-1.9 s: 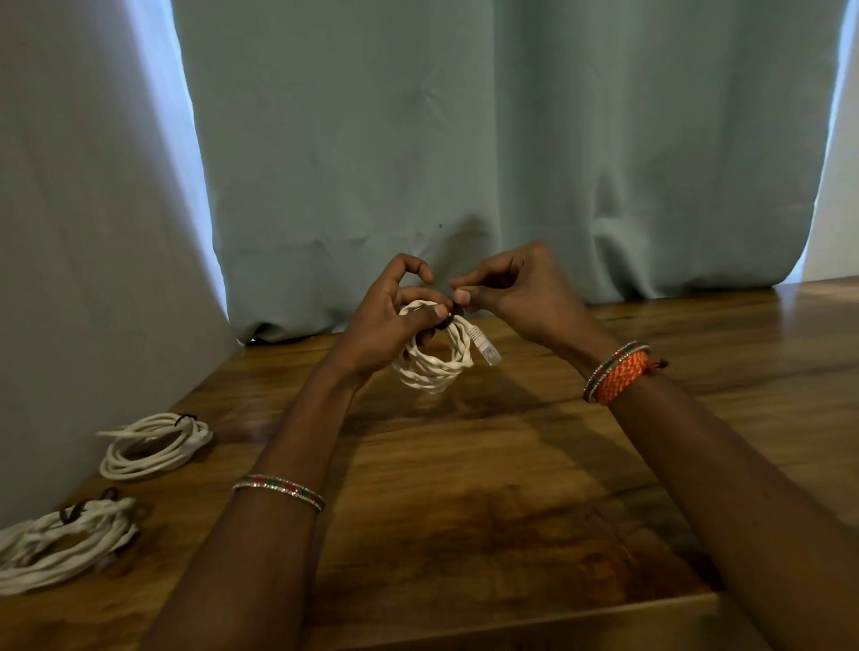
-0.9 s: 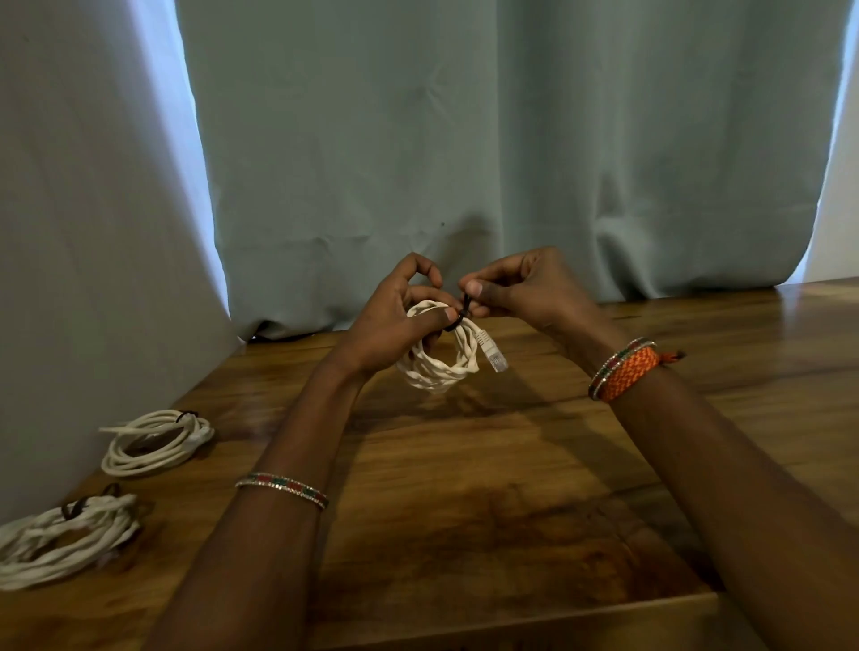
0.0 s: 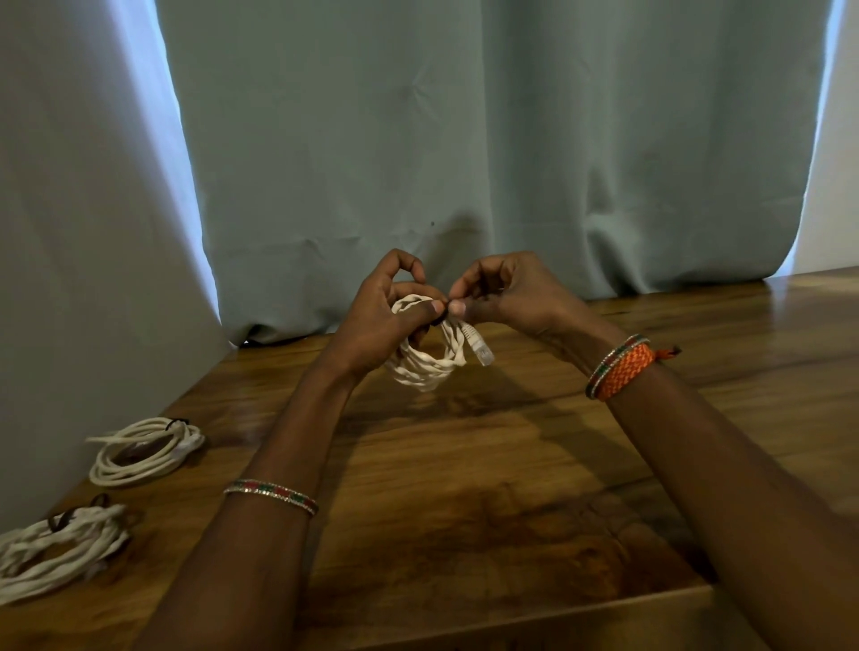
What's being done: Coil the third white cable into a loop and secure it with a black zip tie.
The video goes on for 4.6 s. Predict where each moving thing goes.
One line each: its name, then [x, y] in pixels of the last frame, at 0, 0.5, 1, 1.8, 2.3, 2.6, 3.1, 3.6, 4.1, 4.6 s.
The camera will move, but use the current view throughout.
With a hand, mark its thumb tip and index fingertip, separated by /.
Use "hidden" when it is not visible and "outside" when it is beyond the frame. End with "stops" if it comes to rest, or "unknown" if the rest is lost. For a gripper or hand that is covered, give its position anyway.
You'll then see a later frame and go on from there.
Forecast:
coiled twisted white cable with black tie: [429, 341] [424, 348] [429, 354] [430, 354] [404, 364] [398, 360] [391, 371] [377, 379] stops
left hand: [440, 304]/[423, 279] [436, 310]/[420, 284] [440, 315]/[427, 289] [443, 315]/[429, 286] [424, 313]/[419, 290] [413, 305]/[422, 289] [410, 325]/[428, 295] [400, 330]/[416, 305] [399, 334]/[418, 311] [402, 337]/[420, 308]
right hand: [450, 314]/[451, 299] [478, 262]/[450, 278] [462, 294]/[451, 293] [454, 307]/[452, 295] [446, 288]/[436, 281] [435, 271]/[424, 259] [423, 293]/[414, 286] [426, 314]/[426, 312] stops

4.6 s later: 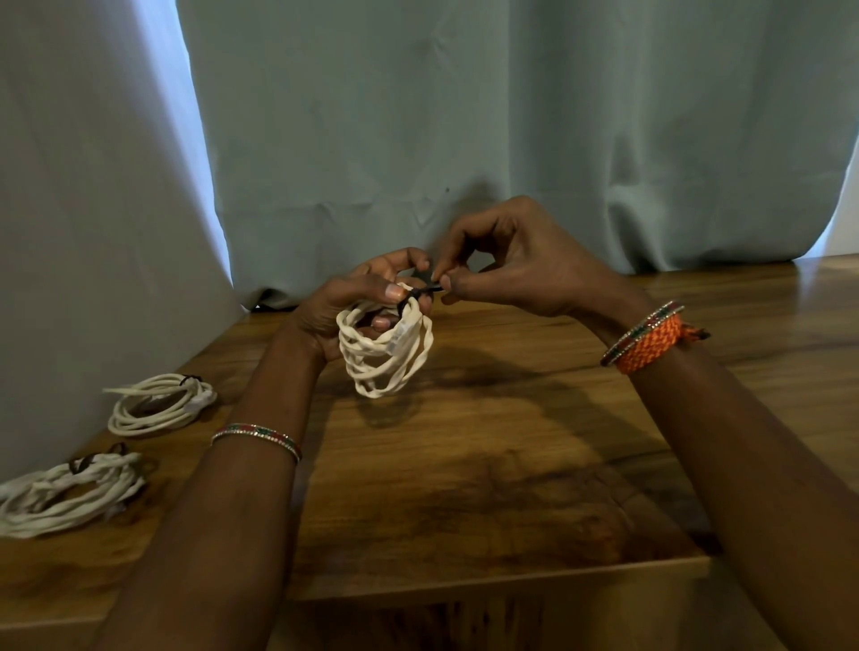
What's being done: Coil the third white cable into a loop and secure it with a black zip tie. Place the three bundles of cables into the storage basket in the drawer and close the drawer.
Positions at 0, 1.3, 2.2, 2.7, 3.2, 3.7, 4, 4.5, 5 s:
coiled twisted white cable with black tie: [385, 345] [394, 348] [406, 309] [220, 289] [195, 346] [181, 360] stops
smooth white cable coil: [160, 404] [160, 404] [160, 404] [160, 404] [160, 404] [132, 405] [149, 411] [476, 283] outside
thick twisted white cable bundle: [70, 494] [70, 494] [70, 494] [70, 494] [70, 494] [94, 486] [123, 476] [398, 342] outside
left hand: [413, 299]/[432, 272] [422, 306]/[438, 274] [389, 263]/[393, 259] [236, 290]/[221, 274] [152, 312]/[160, 294] [128, 461]/[110, 452] [103, 512]/[119, 468] [417, 392]/[456, 352] outside
right hand: [438, 282]/[435, 279] [438, 296]/[437, 293] [424, 308]/[423, 307] [251, 311]/[260, 301] [217, 339]/[229, 340] [142, 406]/[161, 397] [184, 423]/[156, 424] [519, 322]/[482, 300] outside

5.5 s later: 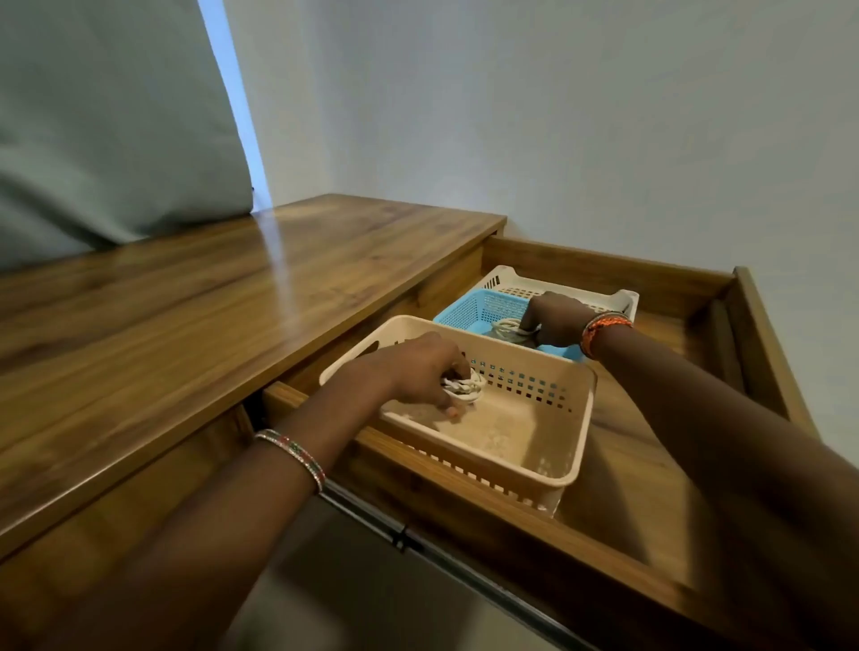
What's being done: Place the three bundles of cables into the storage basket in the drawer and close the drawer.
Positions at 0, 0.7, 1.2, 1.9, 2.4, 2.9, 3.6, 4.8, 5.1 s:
coiled twisted white cable with black tie: hidden hidden hidden hidden outside outside [507, 201] [483, 173] [483, 173]
thick twisted white cable bundle: [462, 385] [462, 427] [439, 412] stops
wooden drawer: [577, 430] [577, 430] [577, 430] [577, 430] [577, 430] [577, 430] [577, 430] [585, 420] [564, 395]
left hand: [459, 408]/[473, 382] [461, 444]/[468, 420] [377, 295]/[396, 278] unknown
right hand: [528, 341]/[522, 334] [526, 354]/[530, 356] [414, 237]/[391, 241] outside outside outside [548, 259]/[551, 248] [762, 417]/[791, 440] [722, 396]/[751, 417]

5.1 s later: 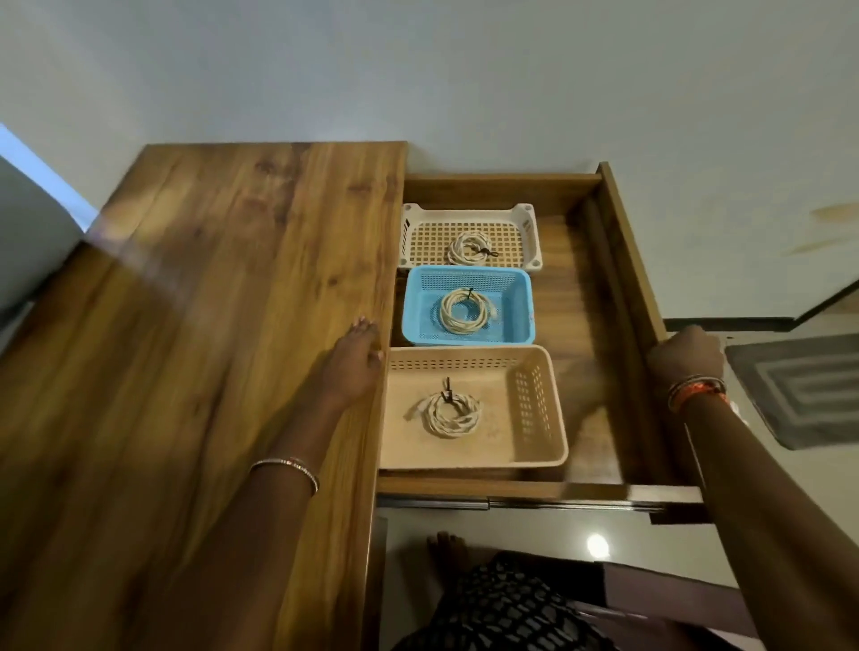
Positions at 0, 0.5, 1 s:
wooden drawer: [530, 336] [442, 342] hidden
left hand: [378, 351]/[376, 320] [375, 351]/[374, 327] [359, 356]/[370, 322]
right hand: [657, 351]/[672, 357] [494, 345]/[501, 357] [395, 342]/[383, 347]

